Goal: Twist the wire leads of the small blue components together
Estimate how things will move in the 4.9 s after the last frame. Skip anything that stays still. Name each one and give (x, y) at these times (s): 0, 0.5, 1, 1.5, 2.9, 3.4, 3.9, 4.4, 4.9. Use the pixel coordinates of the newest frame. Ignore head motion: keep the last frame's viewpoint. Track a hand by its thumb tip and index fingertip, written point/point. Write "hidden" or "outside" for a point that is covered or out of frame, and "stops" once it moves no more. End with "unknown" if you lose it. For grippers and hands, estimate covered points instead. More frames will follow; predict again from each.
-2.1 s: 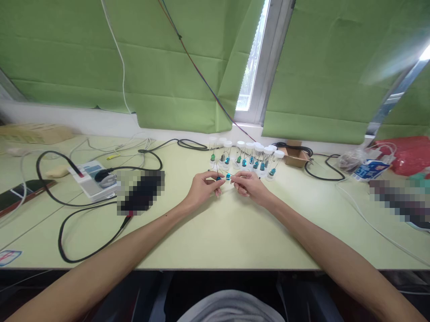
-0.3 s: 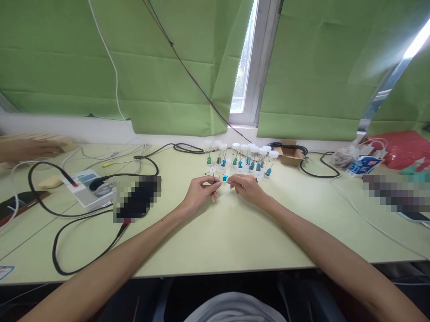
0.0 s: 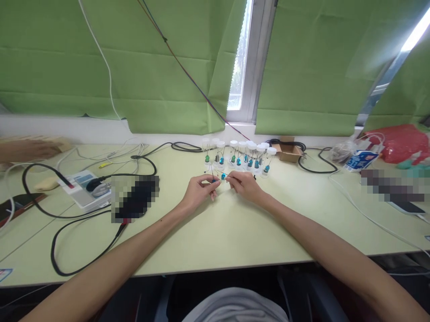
right hand: (227, 178)/(233, 187) (226, 175)/(228, 186) (226, 174)/(228, 184) (225, 177)/(225, 176) (224, 178)/(228, 187) (226, 182)/(229, 185) (226, 174)/(226, 179) (227, 178)/(225, 183) (227, 178)/(230, 186)

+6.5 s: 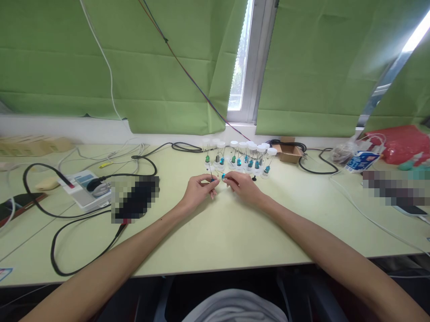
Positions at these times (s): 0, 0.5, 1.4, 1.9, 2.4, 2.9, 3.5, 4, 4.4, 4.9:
right hand: (226, 180)/(225, 183) (227, 181)/(229, 187) (226, 184)/(229, 187) (225, 177)/(227, 186) (225, 181)/(224, 185) (226, 181)/(232, 191) (224, 178)/(228, 188) (224, 178)/(227, 187) (224, 181)/(225, 176) (227, 181)/(226, 184)

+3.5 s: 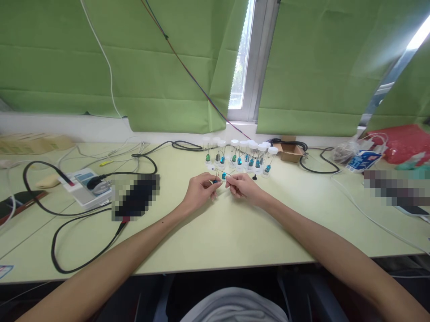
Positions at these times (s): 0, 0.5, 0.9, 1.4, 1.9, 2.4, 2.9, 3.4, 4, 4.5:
right hand: (225, 176)/(228, 187) (225, 177)/(228, 185) (224, 180)/(225, 175) (228, 180)/(227, 183) (227, 180)/(230, 188) (225, 181)/(230, 189) (226, 182)/(230, 185) (227, 179)/(225, 180) (227, 180)/(233, 189) (225, 177)/(229, 189)

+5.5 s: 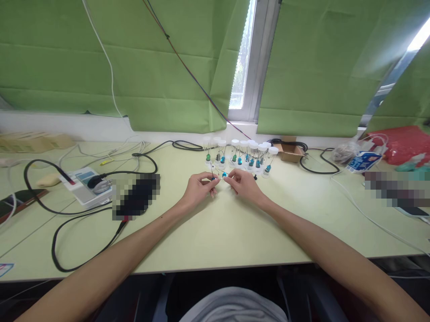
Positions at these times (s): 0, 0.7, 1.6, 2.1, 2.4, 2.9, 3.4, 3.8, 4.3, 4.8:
right hand: (223, 178)/(229, 182) (227, 180)/(227, 184) (228, 180)/(227, 185) (226, 181)/(231, 189) (225, 182)/(229, 189) (226, 183)/(229, 186) (227, 174)/(226, 179) (226, 180)/(226, 185) (228, 181)/(234, 190) (227, 181)/(232, 189)

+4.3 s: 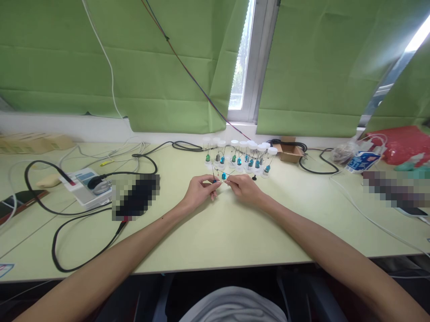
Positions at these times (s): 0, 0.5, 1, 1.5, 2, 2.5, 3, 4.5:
left hand: (224, 183)/(221, 185) (223, 182)/(219, 183) (220, 180)/(214, 181) (219, 181)/(216, 183) (220, 183)/(218, 185) (220, 182)/(217, 185) (219, 179)/(216, 177) (217, 177)/(215, 180)
right hand: (227, 182)/(234, 190) (226, 181)/(231, 190) (230, 183)/(234, 189) (231, 185)/(233, 187) (229, 176)/(228, 172) (236, 178)/(234, 174) (237, 181)/(232, 181) (230, 180)/(229, 178)

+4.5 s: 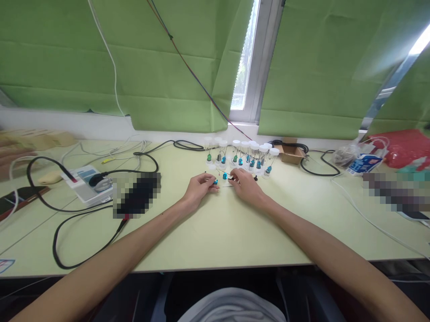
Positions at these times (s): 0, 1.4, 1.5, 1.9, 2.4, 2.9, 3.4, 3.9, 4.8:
small black cap: (230, 178) (222, 183) (222, 183) (222, 184) (222, 185) (220, 182) hidden hidden hidden
left hand: (218, 177)/(216, 180) (221, 180)/(219, 181) (221, 181)/(219, 181) (223, 182)/(220, 181) (223, 183)/(221, 182) (221, 180)/(218, 179) (218, 176)/(219, 179) (217, 176)/(218, 179) (209, 166)/(219, 176)
right hand: (231, 180)/(230, 178) (225, 185)/(222, 180) (225, 185)/(222, 180) (224, 183)/(222, 181) (224, 179)/(225, 184) (222, 184)/(224, 180) stops

